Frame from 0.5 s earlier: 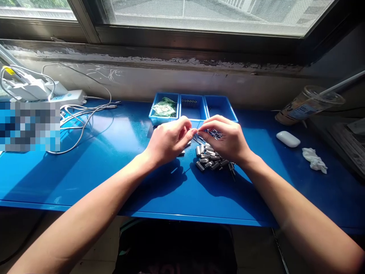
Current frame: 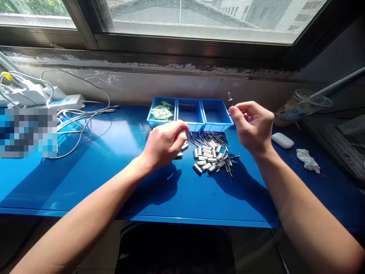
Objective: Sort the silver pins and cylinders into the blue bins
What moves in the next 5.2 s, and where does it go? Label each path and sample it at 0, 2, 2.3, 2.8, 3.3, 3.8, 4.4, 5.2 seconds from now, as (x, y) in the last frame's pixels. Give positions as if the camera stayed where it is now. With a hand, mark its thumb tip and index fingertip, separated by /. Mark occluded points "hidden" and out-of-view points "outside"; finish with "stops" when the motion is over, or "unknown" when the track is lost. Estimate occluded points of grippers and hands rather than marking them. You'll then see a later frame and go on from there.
thin silver pin: (230, 98) (210, 111) stops
silver metal cylinder: hidden (179, 156) (179, 156) (179, 156) (181, 151) (184, 147) (186, 141) (186, 141)
right hand: (230, 109)/(229, 113) (209, 124)/(208, 127) (193, 150)/(192, 146) (184, 160)/(184, 155) (181, 157)/(184, 154) (188, 147)/(188, 145) (191, 143)/(190, 143) (190, 144)/(189, 144)

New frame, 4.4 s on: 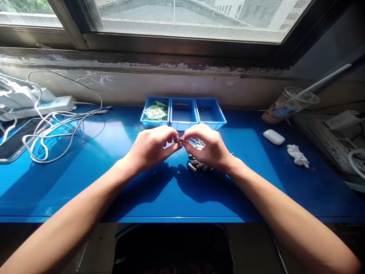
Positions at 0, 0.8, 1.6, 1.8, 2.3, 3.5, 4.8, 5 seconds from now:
left hand: (177, 143)/(175, 141) (178, 141)/(175, 142) (187, 145)/(174, 144) (186, 143)/(175, 145) (185, 141)/(175, 145) (181, 140)/(174, 143) stops
right hand: (184, 142)/(183, 142) (183, 143)/(182, 144) (178, 145)/(181, 144) (179, 145)/(181, 144) (180, 143)/(179, 142) (185, 141)/(192, 144) (183, 145)/(184, 143) (185, 144)/(184, 143)

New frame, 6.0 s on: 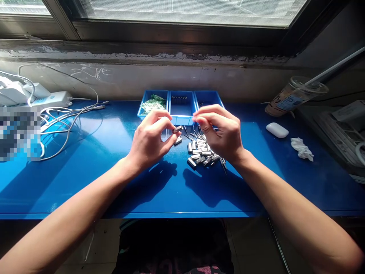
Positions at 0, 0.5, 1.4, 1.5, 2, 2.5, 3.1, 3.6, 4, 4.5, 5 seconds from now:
silver metal cylinder: (178, 129) (178, 130) (183, 134) (186, 131) (192, 122) (198, 113) (188, 98) hidden hidden hidden hidden
left hand: (177, 131)/(173, 132) (177, 131)/(173, 132) (182, 137)/(181, 134) (182, 138)/(185, 130) (175, 125)/(169, 138) (179, 137)/(182, 133) (180, 145)/(181, 140) stops
right hand: (199, 121)/(196, 128) (185, 139)/(190, 131) (183, 137)/(185, 137) (186, 133)/(187, 134) (192, 126)/(192, 125) (199, 117)/(193, 113) (189, 101)/(185, 99) (170, 101)/(182, 100) (172, 94)/(185, 99) (176, 95)/(184, 97) (178, 92)/(185, 94)

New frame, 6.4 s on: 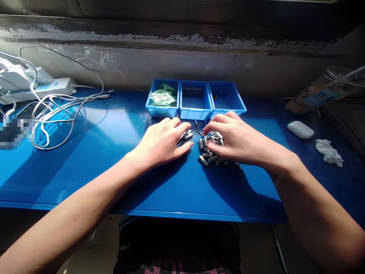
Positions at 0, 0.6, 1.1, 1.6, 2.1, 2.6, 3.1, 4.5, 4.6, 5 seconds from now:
thin silver pin: hidden hidden hidden (196, 137) (196, 136) (197, 133) (198, 131) (246, 112) (240, 106) hidden
left hand: (190, 143)/(188, 128) (182, 140)/(189, 133) (184, 141)/(189, 133) (186, 141)/(188, 135) (189, 140)/(189, 137) (192, 139)/(192, 136) (190, 135)/(190, 136) (192, 138)/(192, 138) (192, 138)/(192, 138) (187, 141)/(193, 132)
right hand: (206, 141)/(202, 137) (202, 139)/(196, 139) (200, 139)/(194, 136) (199, 139)/(194, 138) (202, 137)/(196, 134) (204, 133)/(200, 127) (203, 128)/(201, 123) (242, 97)/(259, 111) (242, 94)/(253, 106) (212, 122)/(212, 121)

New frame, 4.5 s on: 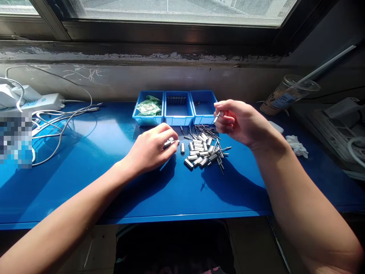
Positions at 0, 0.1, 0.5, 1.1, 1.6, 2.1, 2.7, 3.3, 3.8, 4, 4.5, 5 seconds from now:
thin silver pin: hidden hidden hidden hidden hidden (176, 143) (174, 142) (175, 140) (175, 130) (176, 127) stops
left hand: (176, 143)/(177, 142) (176, 143)/(177, 142) (173, 145)/(179, 137) (172, 145)/(177, 142) (169, 143)/(175, 139) (168, 143)/(175, 141) (169, 143)/(176, 139) (170, 141)/(182, 130) (174, 132)/(179, 115) (175, 133)/(179, 122) (174, 128)/(176, 130) (173, 129)/(175, 132)
right hand: (212, 105)/(228, 115) (214, 101)/(224, 111) (193, 127)/(194, 126) (184, 150)/(181, 145) (179, 148)/(174, 142) (180, 143)/(174, 144) (174, 145)/(172, 141) (178, 143)/(173, 143) (178, 131)/(175, 130) (180, 128)/(178, 126) stops

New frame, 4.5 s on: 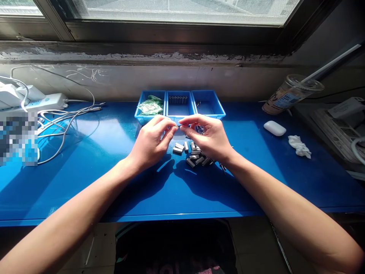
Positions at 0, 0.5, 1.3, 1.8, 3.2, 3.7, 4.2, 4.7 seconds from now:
thin silver pin: (178, 126) (179, 126) (179, 125) (179, 125) (178, 128) (201, 124) (212, 106) hidden
left hand: (176, 128)/(177, 130) (175, 128)/(176, 132) (173, 128)/(175, 130) (172, 129)/(175, 131) (172, 131)/(174, 135) (178, 132)/(178, 133) (178, 141)/(177, 138) (175, 144)/(178, 139)
right hand: (181, 129)/(178, 124) (183, 127)/(179, 126) (186, 124)/(182, 123) (185, 126)/(181, 124) (182, 128)/(181, 128) (203, 107)/(208, 125) (214, 101)/(216, 108) (205, 116)/(203, 115)

